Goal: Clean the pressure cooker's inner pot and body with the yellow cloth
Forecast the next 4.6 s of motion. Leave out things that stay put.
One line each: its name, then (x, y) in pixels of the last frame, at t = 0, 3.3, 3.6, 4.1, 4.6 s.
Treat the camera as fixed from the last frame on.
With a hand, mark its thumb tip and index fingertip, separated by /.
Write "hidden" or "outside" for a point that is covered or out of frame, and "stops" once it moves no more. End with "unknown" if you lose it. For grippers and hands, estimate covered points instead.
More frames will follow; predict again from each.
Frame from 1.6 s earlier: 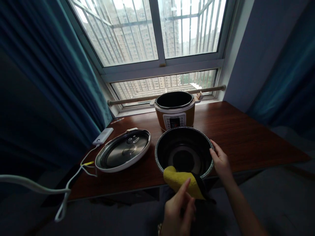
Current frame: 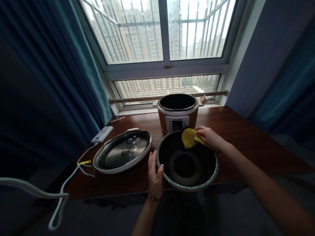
gold inner pot with black interior: (187, 160) (194, 155) (192, 156) (190, 155) (190, 151)
yellow cloth with black trim: (192, 138) (221, 167) (222, 166) (223, 164) (198, 170)
left hand: (161, 164)/(157, 151) (181, 177)/(183, 175) (176, 180)/(178, 175) (175, 181)/(178, 176) (180, 188)/(185, 185)
right hand: (196, 135)/(195, 138) (217, 171)/(215, 165) unknown

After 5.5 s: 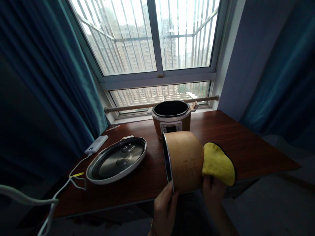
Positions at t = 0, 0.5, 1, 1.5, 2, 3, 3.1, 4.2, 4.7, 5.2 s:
yellow cloth with black trim: (218, 164) (190, 178) (183, 163) (202, 163) (192, 169) (203, 167) (203, 167) (204, 164) (216, 180) (214, 164)
left hand: (175, 196)/(177, 182) (176, 207)/(179, 198) (180, 209)/(183, 196) (183, 216)/(186, 199) (185, 215)/(189, 197) (180, 205)/(179, 187) (180, 201)/(178, 182) (188, 207)/(192, 193) (196, 210)/(198, 192) (221, 199)/(222, 186)
right hand: (205, 173)/(203, 174) (173, 186)/(170, 175) (195, 158)/(192, 149) (205, 158)/(207, 146) (184, 186)/(176, 172) (204, 173)/(203, 159) (204, 175)/(203, 161) (202, 154)/(197, 143) (232, 175)/(223, 162) (209, 160)/(208, 149)

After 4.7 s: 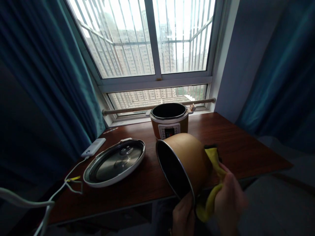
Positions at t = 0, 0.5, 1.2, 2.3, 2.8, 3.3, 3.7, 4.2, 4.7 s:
gold inner pot with black interior: (183, 166) (181, 163) (189, 158) (190, 156) (190, 153) (188, 158) stops
yellow cloth with black trim: (213, 178) (211, 163) (199, 129) (200, 120) (187, 163) (181, 164) (184, 162) (188, 155) (182, 156)
left hand: (194, 209)/(196, 192) (217, 198)/(219, 185) (180, 177)/(165, 162) (178, 177)/(169, 161) (166, 179)/(161, 166) (175, 159)/(177, 150) (191, 158)/(191, 145) (192, 134)/(191, 129) (189, 139)/(189, 130)
right hand: (227, 173)/(218, 161) (206, 160)/(204, 149) (202, 129)/(199, 126) (205, 116)/(204, 113) (171, 159)/(169, 153) (207, 153)/(205, 148) (209, 156)/(202, 160) (210, 161)/(203, 166) (206, 161)/(201, 167)

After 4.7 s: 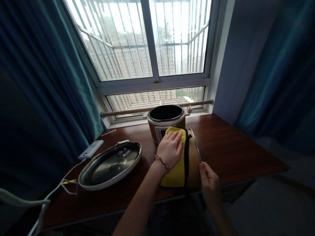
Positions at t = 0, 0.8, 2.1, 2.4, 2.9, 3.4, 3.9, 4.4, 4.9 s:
gold inner pot with black interior: (183, 159) (175, 163) (176, 159) (176, 159) (176, 160) (177, 159) (175, 161) (176, 162) (177, 159)
yellow cloth with black trim: (176, 159) (168, 164) (167, 175) (168, 174) (178, 168) (164, 166) (164, 168) (180, 170) (163, 172)
left hand: (183, 142)/(183, 133) (167, 156)/(165, 143) (160, 168)/(155, 155) (159, 166)/(155, 155) (186, 180)/(187, 166) (168, 171)/(165, 159) (164, 173)/(162, 160) (185, 188)/(191, 177) (163, 180)/(161, 168)
right hand: (199, 164)/(195, 170) (188, 153)/(184, 158) (187, 144)/(181, 149) (190, 160)/(184, 157) (193, 160)/(187, 159) (189, 150)/(185, 151) (190, 167)/(190, 179) (190, 157)/(186, 160) (193, 148)/(187, 154)

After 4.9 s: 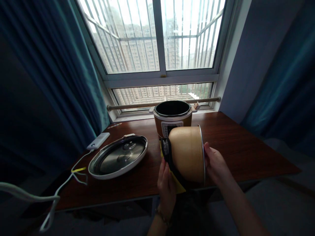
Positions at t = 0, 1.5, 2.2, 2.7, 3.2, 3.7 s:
yellow cloth with black trim: (170, 167) (170, 170) (173, 174) (195, 168) (174, 169) (177, 173)
left hand: (170, 174)/(168, 162) (166, 164)/(163, 154) (167, 171)/(164, 159) (201, 184)/(208, 170) (169, 168)/(167, 157) (173, 172)/(172, 161)
right hand: (204, 144)/(197, 150) (201, 149)/(196, 149) (203, 156)/(196, 155) (203, 150)/(197, 152) (203, 139)/(196, 143) (205, 147)/(199, 149)

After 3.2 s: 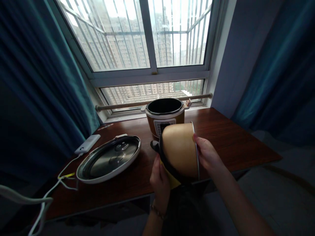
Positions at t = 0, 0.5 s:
right hand: (193, 136)/(187, 139) (195, 143)/(190, 145)

